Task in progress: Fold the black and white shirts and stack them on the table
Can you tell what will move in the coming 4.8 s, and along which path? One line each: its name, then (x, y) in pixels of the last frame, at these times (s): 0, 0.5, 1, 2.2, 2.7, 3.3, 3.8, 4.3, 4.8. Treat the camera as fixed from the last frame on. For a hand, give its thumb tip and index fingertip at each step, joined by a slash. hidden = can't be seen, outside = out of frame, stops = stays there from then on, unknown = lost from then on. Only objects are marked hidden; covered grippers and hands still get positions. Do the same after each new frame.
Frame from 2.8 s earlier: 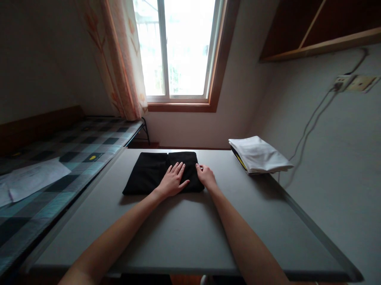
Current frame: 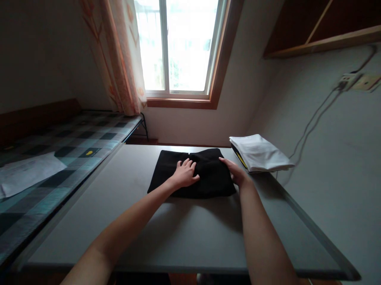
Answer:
black shirt with pink lettering: (192, 173) (193, 173) (193, 174) (169, 172) (171, 170) (176, 160) stops
left hand: (200, 177)/(198, 164) (198, 169)/(198, 161) (202, 160)/(202, 154) (162, 164)/(159, 160) (168, 159)/(162, 154) (180, 166)/(188, 161) (165, 173)/(173, 162) (154, 170)/(163, 165) (152, 172)/(164, 168)
right hand: (218, 159)/(215, 161) (219, 157)/(215, 159) (218, 151)/(211, 155) (176, 178)/(175, 163) (186, 167)/(193, 151) (202, 159)/(206, 149) (189, 174)/(190, 158) (199, 170)/(193, 167) (201, 172)/(194, 170)

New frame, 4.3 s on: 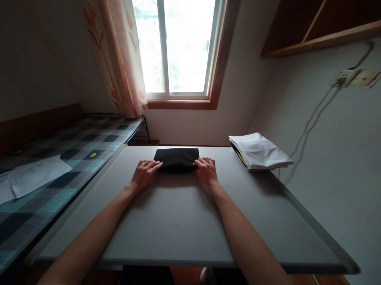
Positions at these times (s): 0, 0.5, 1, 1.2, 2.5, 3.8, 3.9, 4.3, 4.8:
left hand: (155, 169)/(164, 165) (153, 172)/(164, 168) (160, 175)/(164, 174) (159, 168)/(163, 166) (162, 171)/(164, 162) (167, 181)/(173, 167) (167, 181)/(173, 167) (166, 178)/(173, 168) (165, 179)/(173, 167)
right hand: (198, 169)/(193, 166) (200, 171)/(194, 169) (206, 173)/(196, 173) (204, 170)/(196, 172) (182, 167)/(184, 158) (194, 165)/(199, 156) (194, 166)/(202, 158) (192, 164)/(199, 162) (191, 160)/(196, 156)

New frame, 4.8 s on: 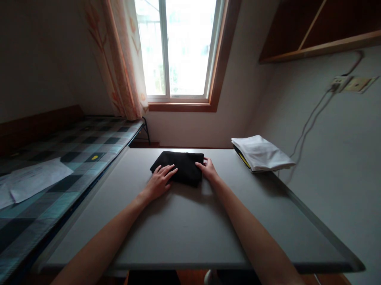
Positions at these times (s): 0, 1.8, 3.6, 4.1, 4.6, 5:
black shirt with pink lettering: (179, 168) (265, 145) (263, 147) (260, 146) (259, 148) (249, 154)
folded white shirt pile: (261, 154) (261, 154) (261, 154) (251, 159) (248, 161) (240, 169)
left hand: (171, 182)/(179, 169) (174, 182)/(179, 174) (175, 182)/(179, 178) stops
right hand: (196, 162)/(200, 158) (268, 155)/(267, 150) (275, 156)/(273, 159) (273, 151)/(275, 153) (270, 159)/(274, 158) (264, 165)/(267, 164)

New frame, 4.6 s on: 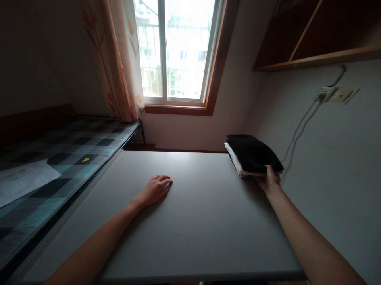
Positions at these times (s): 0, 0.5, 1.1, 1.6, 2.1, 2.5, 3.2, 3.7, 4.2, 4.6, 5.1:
black shirt with pink lettering: (253, 154) (243, 159) (243, 152) (244, 152) (244, 154) (244, 154) (244, 154) (244, 154) (244, 154) (245, 153) (246, 146)
folded white shirt pile: (243, 169) (234, 176) (233, 168) (237, 170) stops
left hand: (169, 186)/(173, 183) (169, 187)/(173, 183) (170, 186)/(173, 183) (169, 187)/(173, 183) (169, 186)/(173, 182) (166, 185)/(167, 171) (168, 189)/(169, 176) stops
right hand: (264, 165)/(267, 163) (258, 170)/(261, 169) (257, 160)/(267, 161) (232, 143)/(237, 138) (215, 153)/(216, 146) (190, 177)/(193, 168) (191, 181)/(193, 170) (191, 181)/(193, 170) (207, 164)/(207, 156) (229, 153)/(239, 144) (247, 145)/(245, 143)

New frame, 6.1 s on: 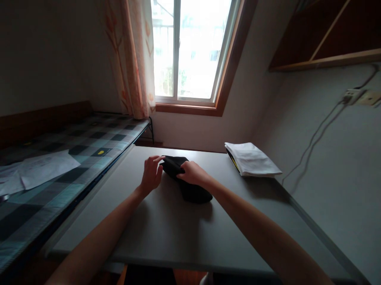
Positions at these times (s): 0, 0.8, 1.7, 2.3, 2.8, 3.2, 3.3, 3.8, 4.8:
black shirt with pink lettering: (189, 180) (195, 175) (187, 173) (177, 173) (175, 172) (176, 174) (176, 174) (182, 173) (180, 165)
left hand: (160, 166)/(164, 158) (172, 188)/(182, 182) (174, 178)/(175, 177) (133, 159)/(122, 150) (158, 171)/(162, 160) (160, 173)/(163, 166) (162, 175)/(166, 171) (173, 174)/(173, 179) (147, 163)/(153, 159)
right hand: (177, 177)/(180, 176) (223, 169)/(221, 163) (193, 183)/(193, 182) (217, 168)/(214, 170) (214, 169)/(212, 171) (209, 171)/(208, 173) (210, 171)/(209, 173) (228, 165)/(226, 167) (225, 167)/(222, 171)

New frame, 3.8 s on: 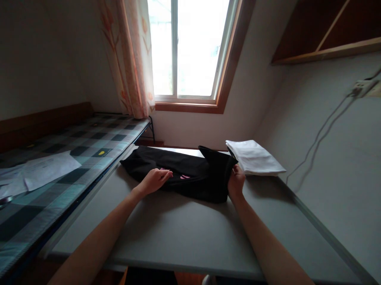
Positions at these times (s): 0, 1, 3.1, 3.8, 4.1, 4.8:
black shirt with pink lettering: (182, 173) (179, 165) (192, 161) (187, 168) (184, 168) (182, 160)
left hand: (172, 175)/(172, 179) (145, 163)/(151, 159) (160, 170)/(162, 163) (133, 152)/(136, 148) (119, 151)/(122, 144) (146, 159)/(149, 144)

